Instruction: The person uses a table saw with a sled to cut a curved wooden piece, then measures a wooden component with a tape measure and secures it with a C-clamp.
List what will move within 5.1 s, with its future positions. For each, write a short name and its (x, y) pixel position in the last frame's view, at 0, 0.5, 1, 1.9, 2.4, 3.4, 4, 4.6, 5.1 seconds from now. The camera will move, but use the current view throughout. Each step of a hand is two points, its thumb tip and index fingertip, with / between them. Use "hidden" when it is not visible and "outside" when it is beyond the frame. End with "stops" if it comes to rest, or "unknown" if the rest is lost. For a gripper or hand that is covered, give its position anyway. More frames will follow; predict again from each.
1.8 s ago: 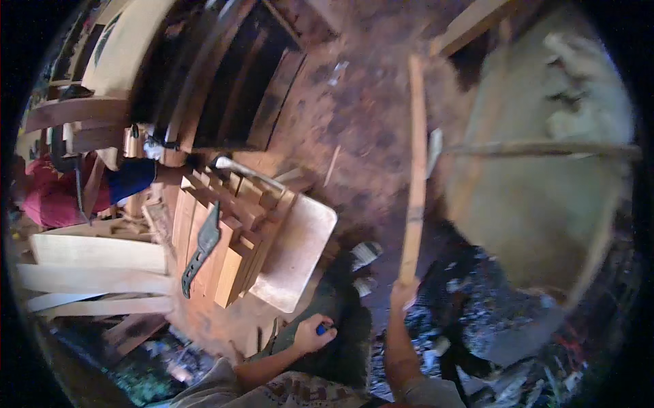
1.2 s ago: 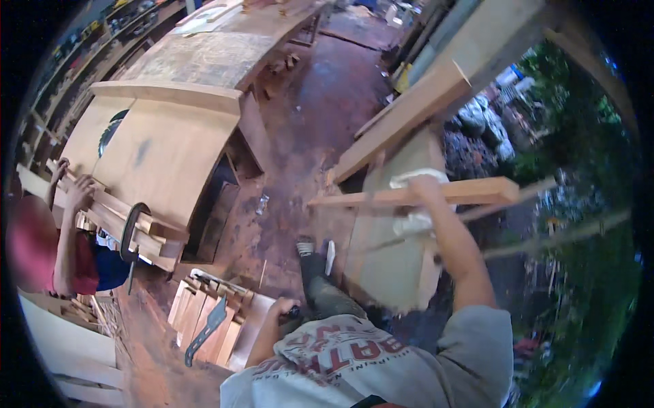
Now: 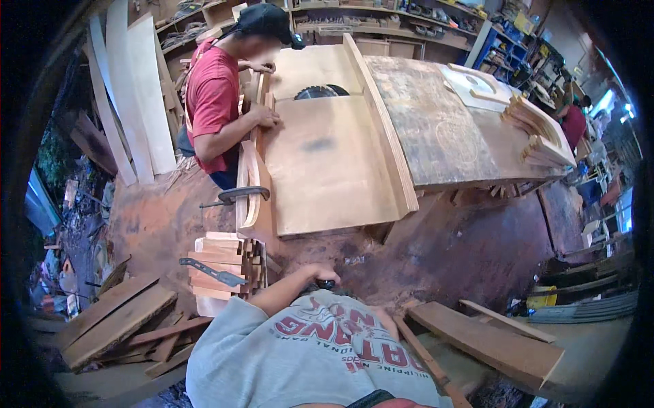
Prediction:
black and blue tape measure: (326, 283) (381, 240) (449, 160) (444, 159) (444, 158) (445, 158) (444, 158) (446, 157) (476, 175)
left hand: (338, 285)/(330, 284) (388, 228)/(387, 214) (470, 248)/(461, 258) (495, 222)/(482, 244) (500, 218)/(487, 239) (485, 220)/(469, 235) (406, 229)/(414, 245) (366, 321)/(360, 328) (358, 281)/(353, 282)
right hand: (367, 308)/(365, 306) (383, 254)/(380, 220) (445, 161)/(448, 155) (439, 158)/(449, 154) (440, 157)/(449, 154) (440, 157)/(448, 154) (440, 156)/(449, 153) (442, 157)/(449, 154) (470, 174)/(478, 174)

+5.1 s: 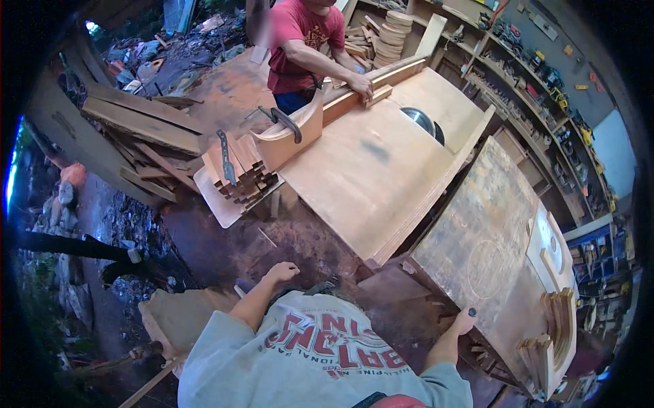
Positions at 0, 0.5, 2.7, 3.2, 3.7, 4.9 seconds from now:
left hand: (297, 272)/(296, 271) (265, 294)/(265, 294) unknown
right hand: (468, 304)/(473, 313) (460, 303)/(471, 309) (461, 305)/(464, 310) (459, 305)/(463, 312) (459, 306)/(464, 309) (451, 310)/(465, 305)

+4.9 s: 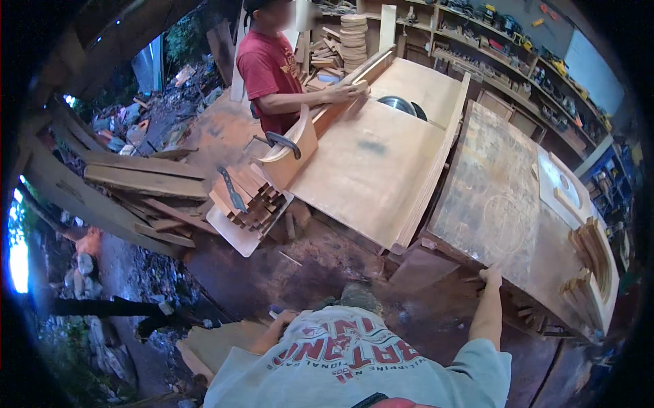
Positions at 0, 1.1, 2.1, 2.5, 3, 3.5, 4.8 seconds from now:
black and blue tape measure: hidden hidden (462, 206) (422, 142) (417, 173) (405, 181) (487, 239)
left hand: (299, 315)/(298, 317) (303, 313)/(302, 315) (305, 309)/(306, 308) (302, 307)/(303, 310) (304, 308)/(299, 310) (324, 289)/(319, 289) (342, 212)/(335, 198)
right hand: (483, 274)/(496, 266) (473, 279)/(499, 264) (454, 204)/(447, 173) (419, 151)/(421, 129) (411, 176)/(417, 160) (406, 184)/(406, 169) (486, 237)/(496, 232)

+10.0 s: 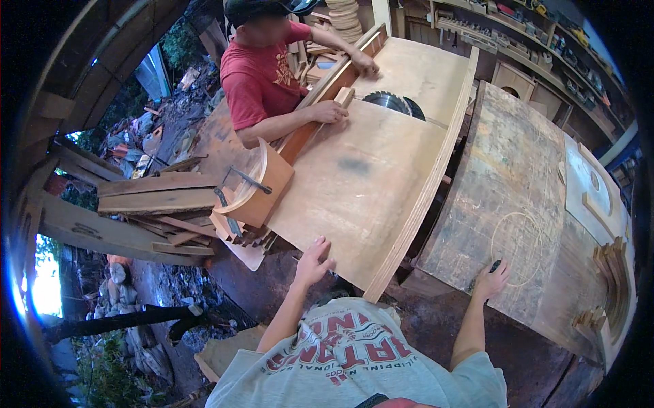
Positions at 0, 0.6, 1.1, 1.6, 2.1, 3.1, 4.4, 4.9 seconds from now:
black and blue tape measure: (495, 266) (495, 266) (495, 266) (495, 266) (526, 289) stops
right hand: (495, 264)/(505, 258) (495, 264)/(505, 258) (496, 264)/(505, 258) (494, 264)/(505, 259) (524, 282)/(535, 281) stops

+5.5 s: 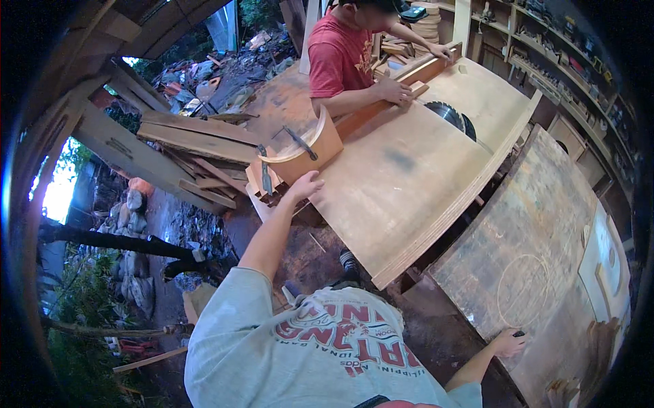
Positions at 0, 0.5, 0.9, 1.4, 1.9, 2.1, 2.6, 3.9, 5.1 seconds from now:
left hand: (321, 180)/(315, 170) (314, 165)/(309, 159) (282, 149)/(273, 143) (286, 164)/(274, 161) (286, 164)/(274, 160) (285, 164)/(272, 156) (283, 163)/(275, 162) stops

